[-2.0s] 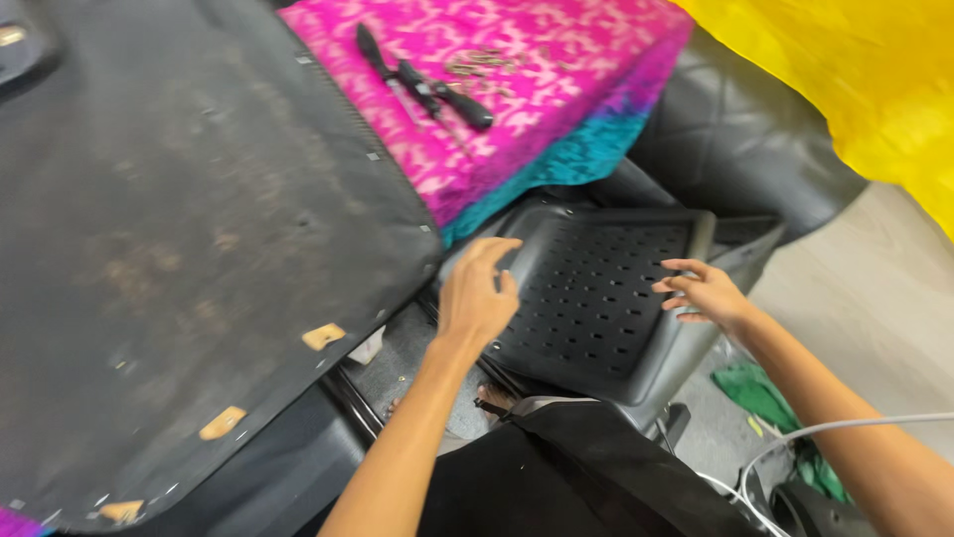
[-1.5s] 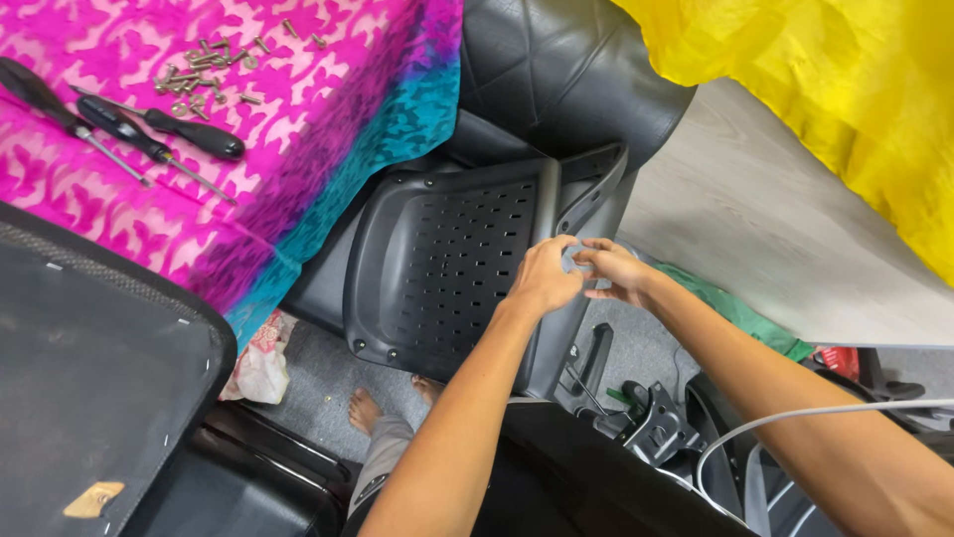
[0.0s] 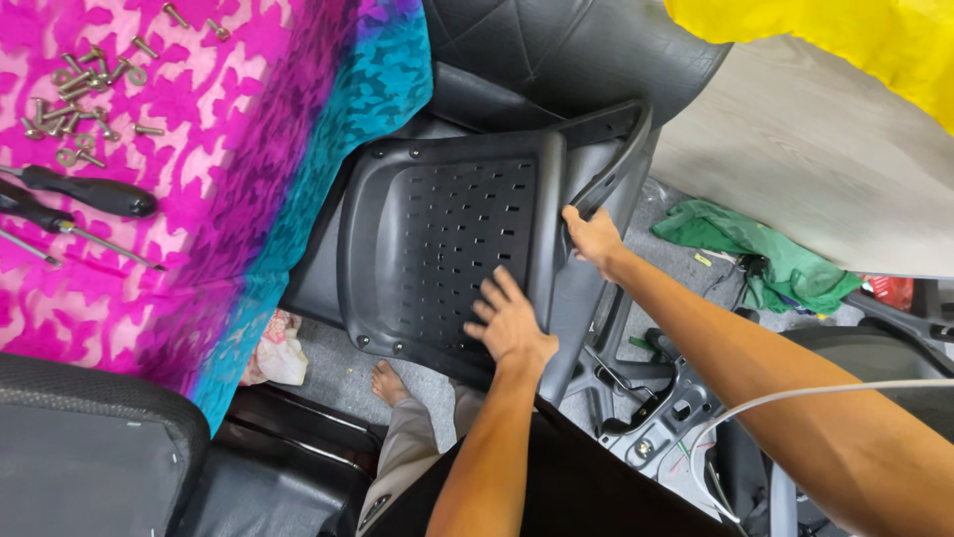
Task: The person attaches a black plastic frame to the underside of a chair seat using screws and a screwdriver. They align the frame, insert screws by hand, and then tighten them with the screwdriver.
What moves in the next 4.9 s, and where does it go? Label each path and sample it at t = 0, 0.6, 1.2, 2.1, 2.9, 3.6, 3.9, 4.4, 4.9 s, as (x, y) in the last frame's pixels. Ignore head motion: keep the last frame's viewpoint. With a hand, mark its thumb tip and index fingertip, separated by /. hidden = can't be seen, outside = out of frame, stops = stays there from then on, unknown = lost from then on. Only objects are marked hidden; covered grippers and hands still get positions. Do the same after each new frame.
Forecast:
black plastic loop armrest frame: (604, 157) (596, 206) (760, 285) (602, 293) outside outside outside outside outside
perforated black plastic chair back: (452, 254) (435, 266) (422, 284) (502, 386) stops
left hand: (559, 345)/(495, 270) (537, 342)/(474, 282) (542, 357)/(473, 297) (432, 295)/(466, 261) outside outside outside outside outside
right hand: (563, 207)/(568, 220) (578, 243)/(606, 237) (807, 340)/(821, 300) (754, 219)/(698, 234) (508, 388)/(491, 400) (495, 497)/(495, 496) outside outside outside

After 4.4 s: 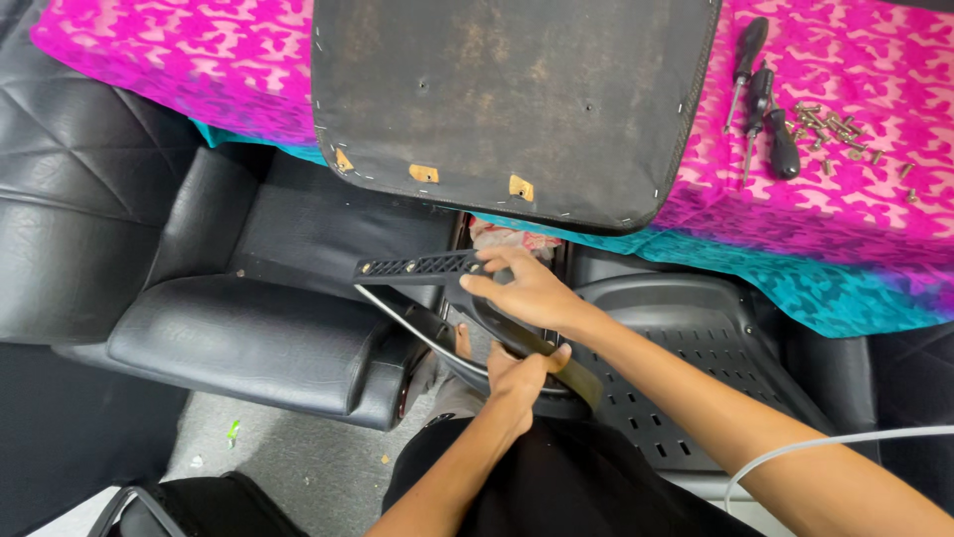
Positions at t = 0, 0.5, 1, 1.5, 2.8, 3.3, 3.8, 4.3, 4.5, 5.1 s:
black plastic loop armrest frame: (477, 316) (489, 308) (442, 268) (459, 228) (450, 214) (444, 198) (443, 193) (438, 193) (445, 189) (412, 196)
left hand: (571, 351)/(537, 330) (588, 377)/(553, 356) (350, 257)/(389, 257) (350, 208)/(374, 200) (410, 194)/(337, 210) (403, 180)/(359, 206) (405, 174)/(419, 206) (399, 173)/(423, 216) (412, 165)/(427, 211) (402, 156)/(374, 194)
right hand: (467, 288)/(473, 266) (483, 276)/(486, 260) (512, 280)/(492, 258) (541, 248)/(546, 231) (535, 227)/(546, 199) (548, 212)/(557, 178) (572, 236)/(574, 211) (583, 220)/(580, 211) (577, 223)/(573, 215) (524, 268)/(540, 257)

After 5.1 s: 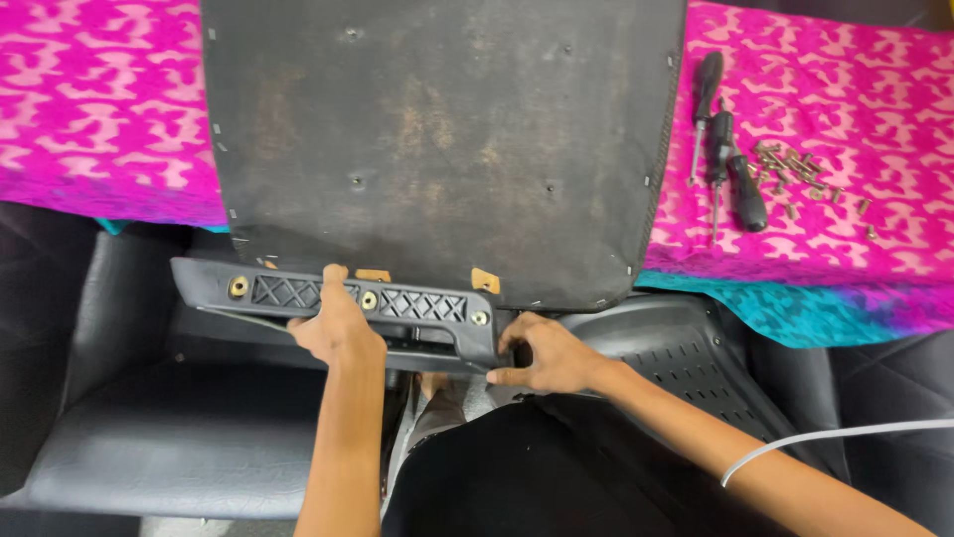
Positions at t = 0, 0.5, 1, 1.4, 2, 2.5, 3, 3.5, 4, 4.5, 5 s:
black plastic loop armrest frame: (358, 310) (281, 207) (485, 20) outside outside outside outside outside outside stops
left hand: (340, 269)/(312, 304) (391, 185)/(300, 138) (620, 93)/(666, 7) (648, 84)/(709, 20) (573, 52)/outside (611, 56)/outside (620, 61)/outside (591, 82)/outside (614, 99)/outside (666, 197)/(698, 154) (774, 189)/(789, 184)
right hand: (491, 383)/(506, 355) (408, 339)/(401, 268) (475, 168)/(487, 136) (526, 88)/(530, 88) (512, 54)/(497, 55) (620, 86)/(615, 77) (658, 61)/(641, 60) (666, 42)/(643, 56) (665, 130)/(682, 114) (694, 186)/(705, 171) (794, 208)/(801, 201)

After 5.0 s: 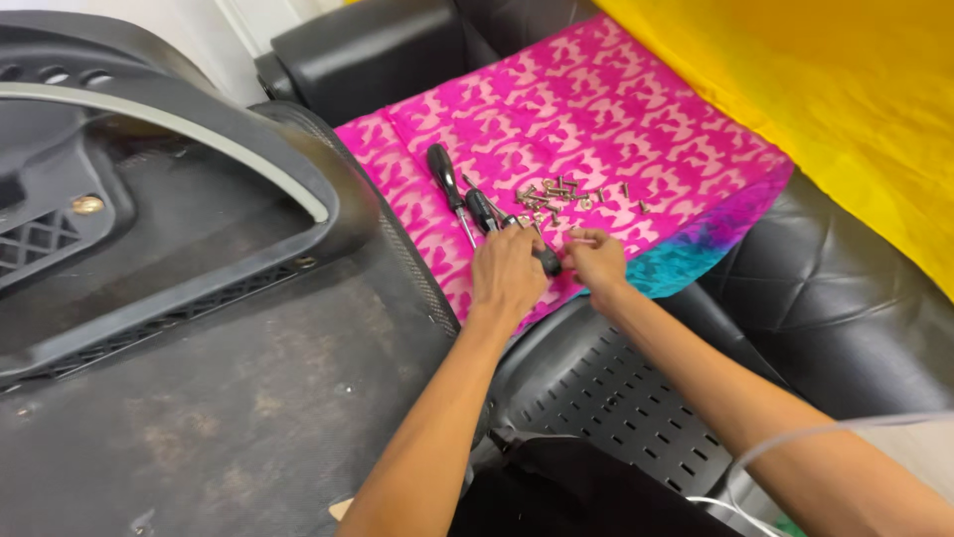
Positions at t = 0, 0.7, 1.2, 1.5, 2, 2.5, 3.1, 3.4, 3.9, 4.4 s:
black plastic loop armrest frame: (134, 209) (134, 209) (134, 209) (134, 209) (134, 209) (134, 209) (134, 209) (84, 242) (12, 375) outside
small metal screw: hidden hidden hidden hidden (529, 217) (534, 216) (468, 263) (397, 306) (322, 443) outside
left hand: (529, 256)/(535, 246) (517, 250)/(521, 230) (519, 249)/(521, 230) (511, 255)/(516, 215) (487, 268)/(492, 237) (492, 268)/(485, 237) (396, 248)/(389, 237) (291, 313)/(220, 297) (244, 392)/(192, 390) outside
right hand: (561, 242)/(563, 231) (552, 234)/(564, 231) (564, 208)/(569, 211) (542, 208)/(546, 197) (524, 209)/(532, 208) (535, 218)/(539, 211) (450, 244)/(445, 247) (382, 301)/(365, 290) (256, 363)/(282, 381) outside

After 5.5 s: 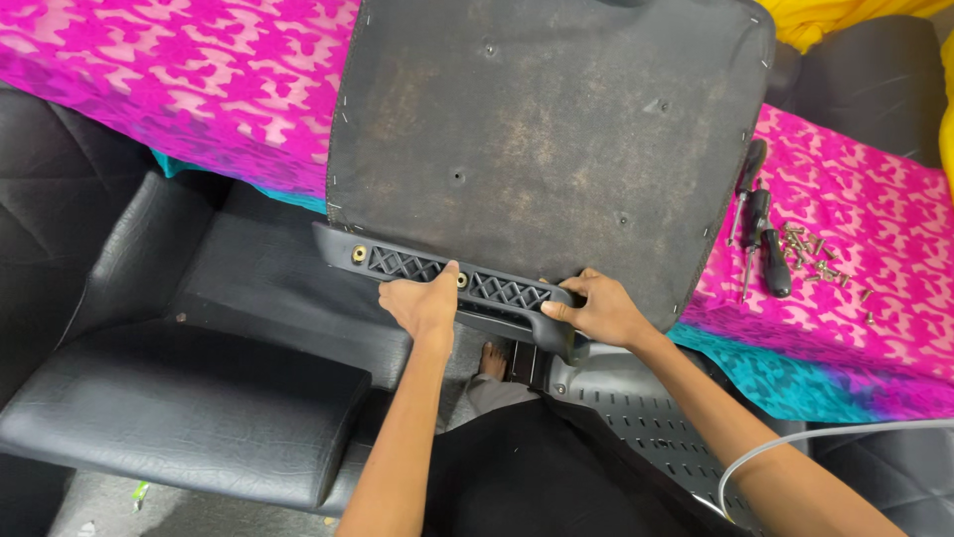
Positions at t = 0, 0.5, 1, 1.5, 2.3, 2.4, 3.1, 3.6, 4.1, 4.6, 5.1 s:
small metal screw: hidden hidden hidden hidden (460, 260) (453, 254) (374, 239) (359, 251) (358, 253) stops
left hand: (453, 264)/(397, 284) (441, 267)/(374, 276) (441, 264)/(371, 275) (443, 264)/(366, 272) (441, 261)/(369, 285) (443, 261)/(371, 285) (402, 251)/(392, 280) (442, 254)/(375, 276) (448, 260)/(384, 273) (450, 268)/(383, 273) (363, 258)/(371, 271)
right hand: (543, 310)/(556, 295) (526, 313)/(546, 290) (524, 312)/(554, 287) (541, 311)/(555, 281) (451, 271)/(447, 262) (443, 265)/(439, 255) (374, 249)/(370, 237) (367, 252)/(352, 247) (364, 255)/(359, 251) (370, 258)/(364, 253) (362, 257)/(362, 250)

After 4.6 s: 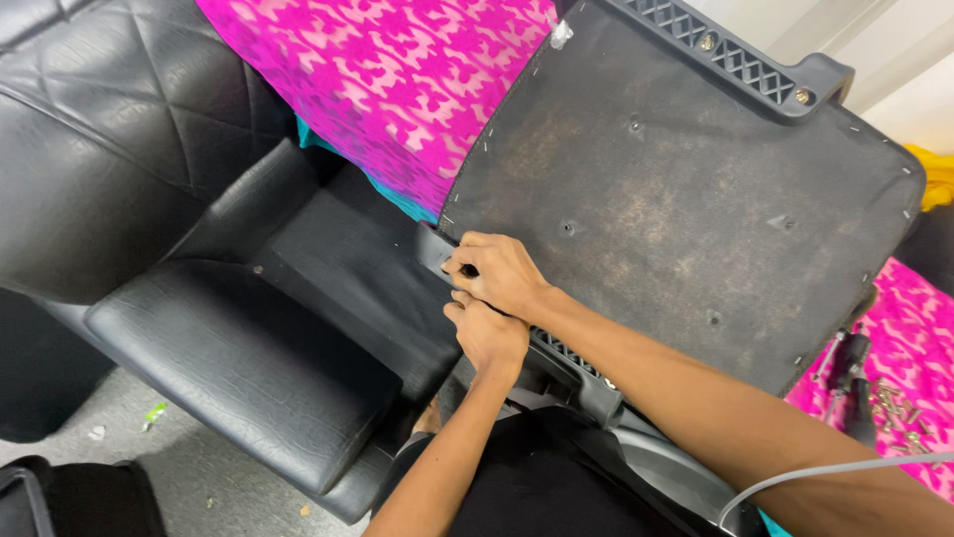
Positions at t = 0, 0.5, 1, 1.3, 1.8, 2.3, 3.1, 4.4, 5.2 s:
black plastic loop armrest frame: (522, 328) (519, 331) (517, 326) (515, 338) (514, 340) (511, 334) (504, 329) (514, 315) (528, 300)
small metal screw: (446, 267) (442, 267) (445, 264) (446, 259) (445, 265) (445, 266) (443, 264) (446, 265) (438, 249)
left hand: (523, 307)/(459, 292) (446, 272)/(447, 286) (440, 273)/(425, 262) (447, 267)/(432, 251) (450, 265)/(433, 258) (451, 264)/(440, 270) (448, 265)/(442, 265) (438, 273)/(438, 258) (443, 256)/(439, 259)
right hand: (455, 275)/(451, 269) (451, 272)/(452, 266) (442, 273)/(457, 271) (460, 277)/(448, 260) (465, 291)/(458, 253) (464, 309)/(465, 253) (464, 309)/(465, 253) (508, 342)/(513, 270) (602, 312)/(618, 278)

